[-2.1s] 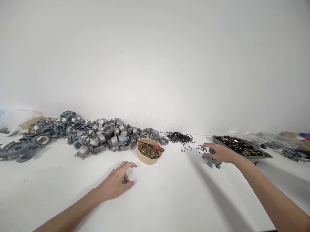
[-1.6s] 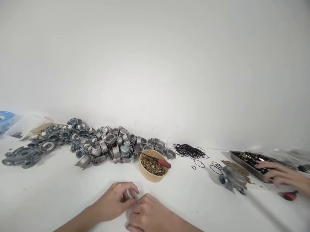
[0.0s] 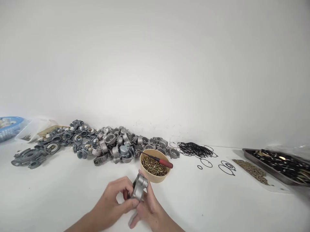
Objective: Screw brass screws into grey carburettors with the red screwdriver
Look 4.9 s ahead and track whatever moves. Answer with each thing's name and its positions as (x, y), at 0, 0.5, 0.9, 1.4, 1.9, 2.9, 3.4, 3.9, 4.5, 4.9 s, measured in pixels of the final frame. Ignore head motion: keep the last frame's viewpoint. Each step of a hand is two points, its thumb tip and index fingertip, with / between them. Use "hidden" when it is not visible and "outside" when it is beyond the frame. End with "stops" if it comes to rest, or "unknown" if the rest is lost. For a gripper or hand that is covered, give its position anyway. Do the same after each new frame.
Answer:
silver carburettor bowl cover: (139, 188) (146, 185) (143, 189) (143, 188) (146, 188) (147, 189) (149, 191) (150, 188) (149, 182) (139, 181)
grey carburettor body with white float: (83, 151) (83, 151) (86, 149) (79, 151) (113, 163) (134, 192) (133, 191) (134, 191) (134, 190) (130, 192)
left hand: (135, 194)/(130, 197) (94, 152)/(92, 142) (91, 152)/(86, 145) (86, 151)/(78, 147) (118, 167)/(114, 155) (134, 197)/(136, 188) (135, 195)/(137, 188) (135, 194)/(136, 188) (136, 205)/(138, 184) (135, 213)/(137, 171)
right hand: (138, 203)/(140, 171) (144, 182)/(141, 176) (142, 186)/(138, 179) (143, 186)/(138, 179) (148, 178)/(139, 181) (146, 186)/(142, 187) (145, 199)/(143, 175) (146, 195)/(144, 170) (146, 189)/(145, 163) (139, 184)/(134, 162)

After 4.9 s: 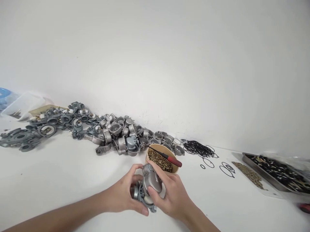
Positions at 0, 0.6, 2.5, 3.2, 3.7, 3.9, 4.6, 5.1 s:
silver carburettor bowl cover: (152, 182) (148, 194) stops
grey carburettor body with white float: (141, 193) (144, 197) (147, 199) (156, 202) stops
small brass screw: hidden hidden hidden (165, 185) (160, 209) (157, 221) (160, 200) (159, 200)
left hand: (149, 219)/(147, 168) (148, 226)/(149, 175) (151, 220)/(153, 178) (142, 188)/(147, 175) (153, 218)/(157, 224) (151, 214)/(158, 221) (138, 191)/(138, 195) (138, 193)/(140, 198)
right hand: (151, 186)/(146, 161) (162, 180)/(154, 167) (153, 167)/(159, 166) (170, 186)/(168, 187) (160, 219)/(157, 227) (159, 222)/(158, 226) (162, 200)/(161, 202) (162, 199)/(158, 203)

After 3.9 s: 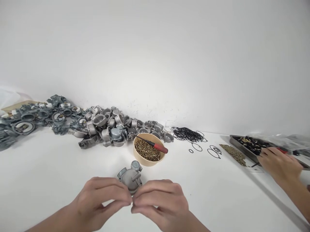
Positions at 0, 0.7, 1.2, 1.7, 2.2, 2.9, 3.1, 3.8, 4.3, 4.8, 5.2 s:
grey carburettor body with white float: (126, 179) (126, 179) (126, 179) (126, 179) (128, 187) (129, 182) (130, 182) (131, 181) (129, 184) stops
red-handled screwdriver: (155, 146) (155, 146) (155, 146) (156, 145) (156, 144) (167, 157) (168, 158) (159, 162) (159, 164) (159, 165) (154, 168)
small brass screw: (132, 204) (141, 184) (140, 183) (141, 186) (141, 185) (139, 189) (139, 189) (140, 184) (138, 186) stops
small brass screw: hidden (121, 180) (121, 180) (121, 182) (121, 178) (120, 174) stops
left hand: (127, 197)/(132, 203) (120, 177)/(120, 181) (120, 179)/(122, 183) (121, 182)/(119, 186) (131, 195)/(132, 166) (125, 201)/(131, 168) (123, 199)/(129, 167) (126, 201)/(131, 168) (125, 200)/(131, 168) (125, 199)/(131, 169) (127, 202)/(132, 169)
right hand: (133, 204)/(132, 208) (142, 183)/(141, 185) (143, 182)/(139, 187) (163, 152)/(159, 152) (162, 148)/(159, 145) (180, 153)/(171, 155) (177, 149)/(171, 155) (169, 156)/(158, 152) (166, 158)/(154, 148) (166, 159)/(155, 151) (155, 167)/(145, 160)

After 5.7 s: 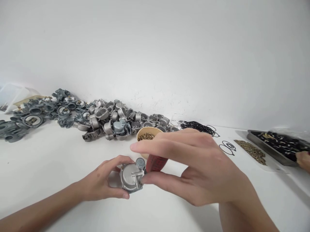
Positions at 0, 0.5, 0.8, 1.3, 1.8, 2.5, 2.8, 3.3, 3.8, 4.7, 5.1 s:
left hand: (129, 198)/(134, 163) (129, 198)/(135, 163) (130, 199)/(135, 164) (128, 195)/(134, 163) (127, 195)/(133, 164) (128, 196)/(133, 165) (128, 194)/(134, 163) (128, 192)/(133, 164) stops
right hand: (145, 164)/(133, 155) (150, 162)/(143, 150) (146, 162)/(138, 153) (148, 160)/(141, 151) (149, 160)/(143, 147) (145, 171)/(130, 153) (149, 163)/(130, 153) (156, 167)/(128, 152) (153, 165)/(133, 163) (154, 170)/(132, 156) (158, 169)/(133, 157)

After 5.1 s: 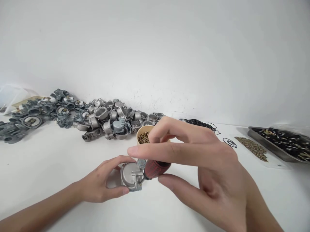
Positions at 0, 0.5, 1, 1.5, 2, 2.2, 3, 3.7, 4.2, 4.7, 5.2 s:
red-handled screwdriver: (154, 169) (150, 162) (149, 169) (149, 168) (148, 158) (148, 160) (151, 164) (149, 167) (149, 171) (152, 169) (151, 168)
left hand: (128, 190)/(134, 164) (129, 191)/(135, 164) (128, 190)/(134, 164) (128, 189)/(135, 164) (128, 190)/(134, 163) (128, 191)/(135, 163) (128, 190)/(129, 167) (128, 189)/(127, 168) unknown
right hand: (158, 168)/(132, 156) (141, 169)/(140, 154) (145, 169)/(136, 165) (146, 167)/(138, 163) (147, 155)/(128, 145) (154, 159)/(127, 142) (150, 163)/(129, 152) (157, 162)/(127, 159) (146, 169)/(133, 167) (147, 175)/(132, 164) (152, 170)/(122, 156)

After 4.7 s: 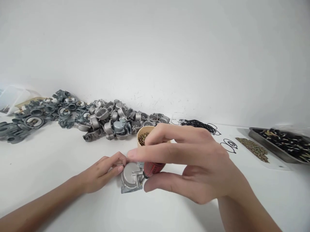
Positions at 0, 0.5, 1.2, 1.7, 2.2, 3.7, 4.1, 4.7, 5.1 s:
grey carburettor body with white float: (131, 181) (131, 182) (131, 182) (131, 182) (131, 182) (130, 182) (128, 179) (123, 178) (126, 179)
red-handled screwdriver: (152, 169) (151, 168) (149, 166) (149, 168) (149, 168) (145, 160) (148, 157) (140, 165) (142, 166)
small brass screw: hidden hidden hidden hidden hidden hidden (118, 172) (131, 186) (133, 187)
left hand: (122, 165)/(126, 169) (122, 165)/(124, 168) (122, 164)/(123, 169) (123, 165)/(124, 169) (123, 165)/(123, 170) (126, 195)/(120, 171) (129, 198)/(128, 159) (128, 198)/(130, 162) (130, 199)/(131, 162)
right hand: (147, 175)/(132, 165) (152, 170)/(123, 156) (148, 170)/(123, 156) (154, 162)/(128, 162) (146, 167)/(131, 164) (145, 156)/(131, 154) (153, 155)/(137, 145) (143, 166)/(126, 149) (144, 169)/(127, 151)

